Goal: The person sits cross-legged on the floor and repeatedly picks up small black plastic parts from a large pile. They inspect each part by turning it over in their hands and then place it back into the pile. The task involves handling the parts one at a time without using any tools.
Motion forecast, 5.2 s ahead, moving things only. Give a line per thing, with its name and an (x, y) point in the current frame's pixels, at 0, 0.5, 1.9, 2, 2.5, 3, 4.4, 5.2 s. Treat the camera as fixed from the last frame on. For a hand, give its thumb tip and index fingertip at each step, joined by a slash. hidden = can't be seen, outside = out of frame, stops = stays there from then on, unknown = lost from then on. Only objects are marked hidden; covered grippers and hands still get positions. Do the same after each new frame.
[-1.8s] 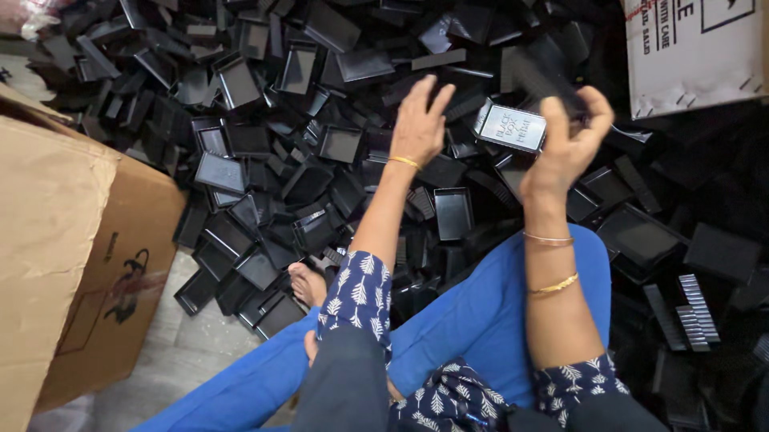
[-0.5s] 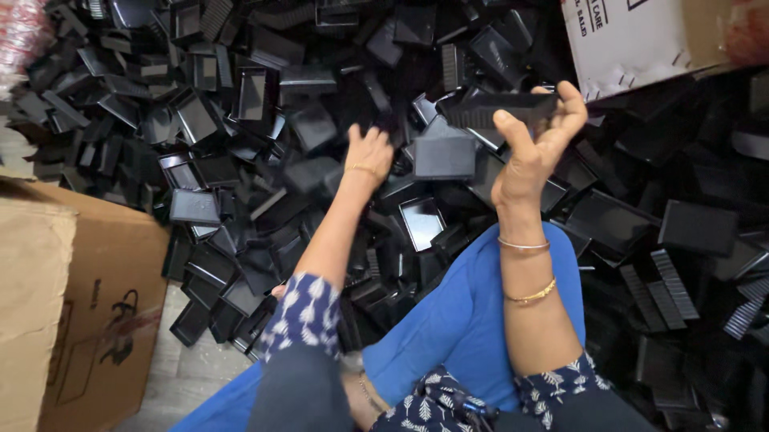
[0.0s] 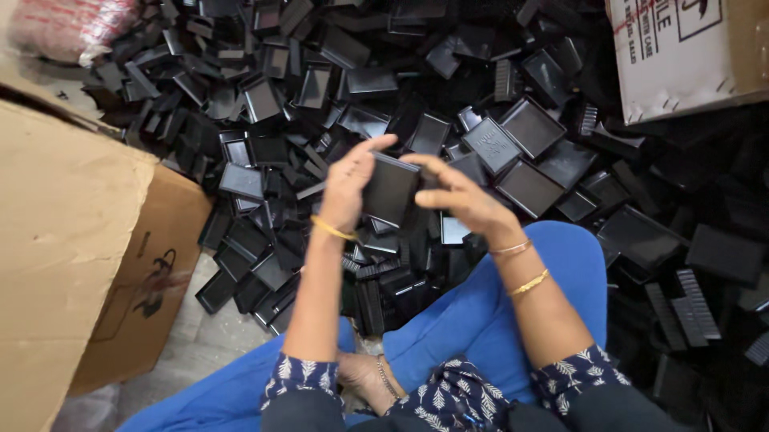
black plastic case: (390, 190) (392, 179) (399, 177) (409, 163) (431, 155) hidden hidden hidden
black lid with lettering: (491, 144) (491, 144) (491, 144) (491, 144) (491, 144) (491, 144) (440, 80) (382, 147)
black plastic case base: hidden hidden hidden hidden hidden hidden (356, 147) (343, 167)
left hand: (368, 160)/(385, 146) (392, 201)/(367, 165) (403, 213)/(384, 173) (397, 197)/(372, 166) (354, 194)/(330, 166) (285, 203)/(275, 190) (342, 159)/(336, 144) (371, 184)/(324, 129)
right hand: (421, 199)/(409, 158) (403, 204)/(405, 141) (407, 189)/(412, 128) (426, 161)/(421, 121) (443, 163)/(464, 136) outside (434, 121)/(447, 45) (378, 195)/(363, 105)

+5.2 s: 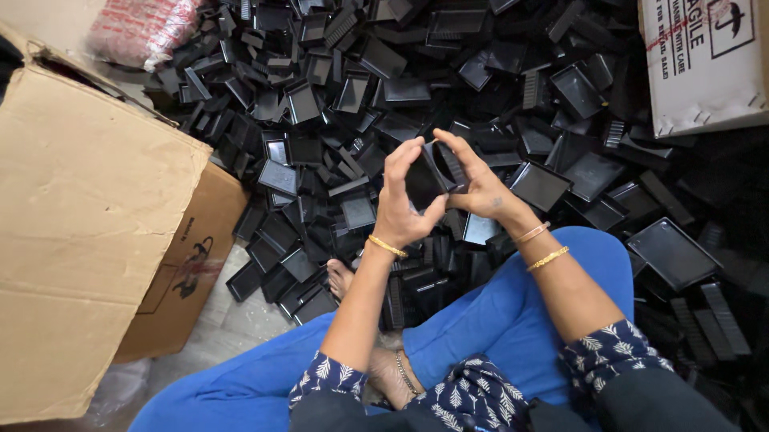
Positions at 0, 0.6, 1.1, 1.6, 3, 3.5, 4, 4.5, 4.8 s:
black lid with lettering: (447, 166) (435, 165) (425, 176) hidden hidden hidden hidden hidden hidden
black plastic case base: hidden hidden hidden hidden (387, 201) (344, 202) (399, 207) (413, 186) (408, 198)
ribbed black plastic lid: hidden hidden hidden hidden hidden (496, 140) (419, 193) (420, 180) (406, 189)
left hand: (440, 196)/(414, 149) (433, 205)/(417, 158) (415, 201)/(401, 177) (389, 198)/(385, 182) (393, 211)/(376, 194) (356, 215)/(335, 203) (404, 232)/(395, 199) (411, 230)/(387, 194) (390, 213)/(369, 192)
right hand: (440, 206)/(435, 131) (430, 205)/(432, 132) (445, 173)/(448, 158) (561, 69)/(586, 37) unknown

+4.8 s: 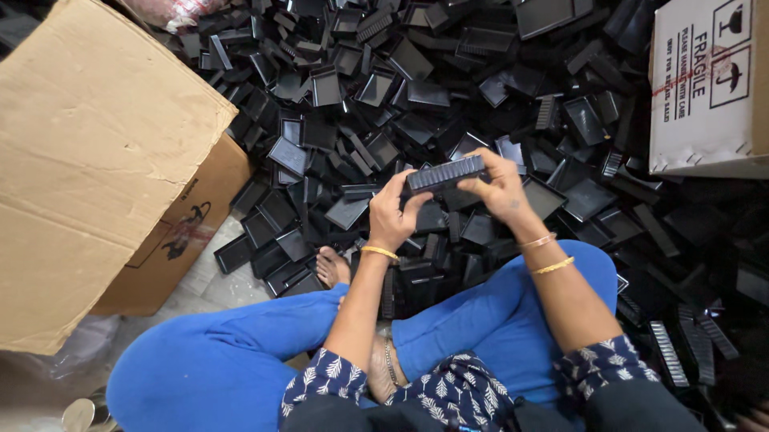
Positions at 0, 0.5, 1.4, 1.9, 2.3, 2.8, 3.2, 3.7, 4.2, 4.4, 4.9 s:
black plastic case base: hidden hidden (395, 167) (416, 177) (431, 169) (437, 167) hidden hidden hidden hidden hidden
ribbed black plastic lid: hidden (470, 149) (471, 145) (435, 158) (456, 162) (442, 154) hidden hidden hidden hidden hidden
ribbed black plastic lid: hidden hidden hidden hidden hidden hidden hidden hidden (513, 112) (532, 100) (529, 103)
left hand: (428, 191)/(414, 170) (412, 189)/(409, 181) (401, 173)/(399, 169) (431, 180)/(414, 160) (441, 195)/(432, 158) (435, 181)/(420, 155) (409, 182)/(409, 165) (429, 206)/(428, 177) (427, 152)/(434, 125) (425, 140)/(422, 128) (437, 139)/(433, 127)
right hand: (454, 182)/(459, 161) (591, 83)/(641, 70) (470, 174)/(472, 137) (446, 167)/(437, 140) (459, 171)/(446, 138) (453, 160)/(449, 133) unknown

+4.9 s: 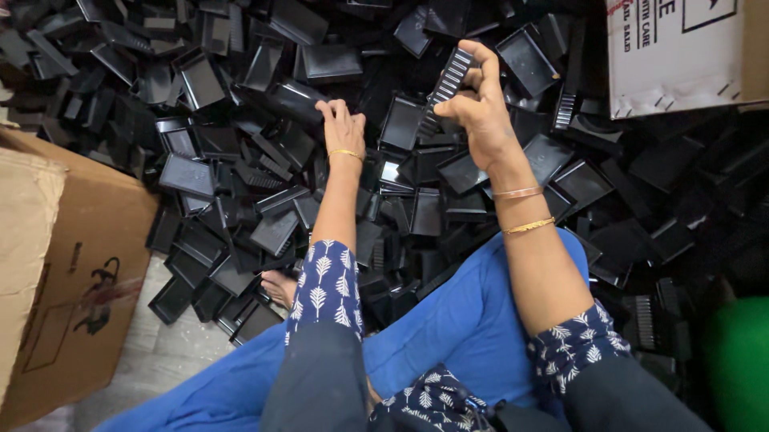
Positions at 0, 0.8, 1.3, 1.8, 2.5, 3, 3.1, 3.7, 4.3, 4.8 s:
ribbed black plastic lid: (446, 90) (433, 109) (413, 156) (402, 151) (381, 159) hidden hidden hidden hidden hidden
black plastic case base: hidden (352, 123) (382, 152) (380, 171) (385, 170) hidden hidden hidden hidden hidden
black plastic case base: hidden hidden hidden hidden hidden hidden hidden hidden (278, 175) (308, 173)
ribbed black plastic lid: hidden hidden hidden hidden hidden hidden hidden hidden (366, 155) (340, 149)
left hand: (358, 129)/(349, 115) (348, 127)/(335, 114) (402, 181)/(360, 129) (397, 200)/(380, 162) (383, 183)/(355, 152) (331, 172)/(323, 160) (337, 169)/(329, 157) (342, 159)/(328, 145) (304, 198)/(276, 173) (313, 191)/(292, 156)
right hand: (443, 107)/(463, 43) (431, 118)/(442, 61) (413, 169)/(399, 116) (413, 195)/(407, 126) (410, 159)/(409, 122) unknown

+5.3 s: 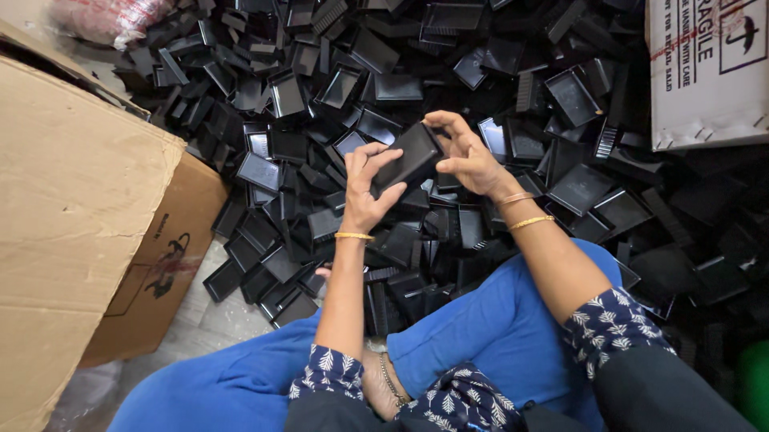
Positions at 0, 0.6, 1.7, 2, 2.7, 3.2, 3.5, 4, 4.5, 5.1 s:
ribbed black plastic lid: hidden hidden hidden (517, 128) (518, 92) (440, 149) (440, 149) (445, 132) hidden hidden
black plastic case base: hidden hidden hidden hidden (449, 151) (415, 152) (425, 153) (446, 141) hidden hidden
left hand: (407, 190)/(398, 154) (411, 169)/(391, 142) (410, 172)/(406, 163) (450, 164)/(433, 151) (467, 166)/(456, 155) (445, 170)/(412, 115) (450, 180)/(424, 106) (424, 163)/(413, 136) (362, 151)/(355, 143) (414, 159)/(415, 153)
right hand: (440, 169)/(430, 118) (435, 154)/(431, 114) (486, 139)/(511, 114) (494, 145)/(521, 124) (507, 114)/(530, 69) (432, 194)/(423, 121) (423, 185)/(431, 109) (464, 130)/(463, 106) (717, 25)/outside (478, 180)/(475, 156)

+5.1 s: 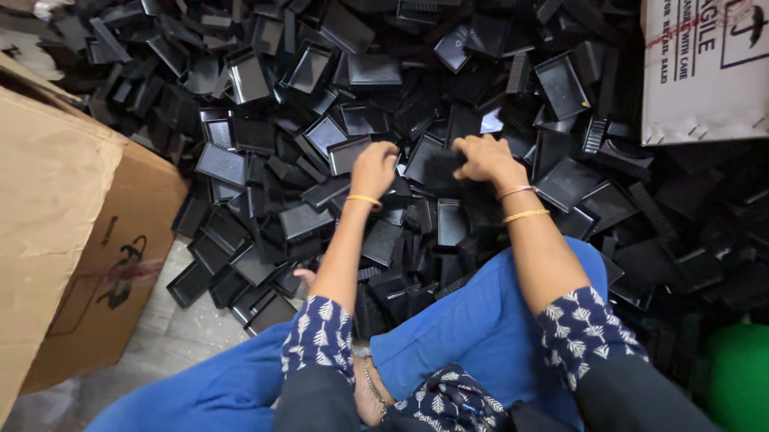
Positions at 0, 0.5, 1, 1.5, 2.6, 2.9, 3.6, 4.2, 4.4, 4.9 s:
ribbed black plastic lid: (445, 168) (428, 115) (499, 98) (441, 131) (441, 121) (430, 120) hidden hidden hidden hidden
black plastic case base: hidden hidden (447, 144) (422, 125) (436, 125) (432, 128) hidden hidden hidden hidden
shallow black plastic tray: (348, 155) (348, 155) (348, 155) (348, 155) (348, 155) (348, 155) (351, 156) (351, 164) (349, 161) (331, 141)
left hand: (392, 156)/(393, 149) (420, 128)/(411, 111) (432, 154)/(411, 131) (432, 158)/(412, 129) (438, 159)/(415, 128) (422, 158)/(398, 127) (372, 168)/(361, 138) (356, 185)/(339, 171) (354, 181)/(326, 144) (345, 181)/(330, 129)
right hand: (460, 178)/(457, 152) (436, 133)/(441, 85) (499, 83)/(517, 56) (450, 117)/(442, 104) (463, 104)/(445, 86) (452, 114)/(448, 97) (642, 45)/(677, 11) (458, 170)/(442, 140) (406, 187)/(403, 170) (422, 193)/(422, 171)

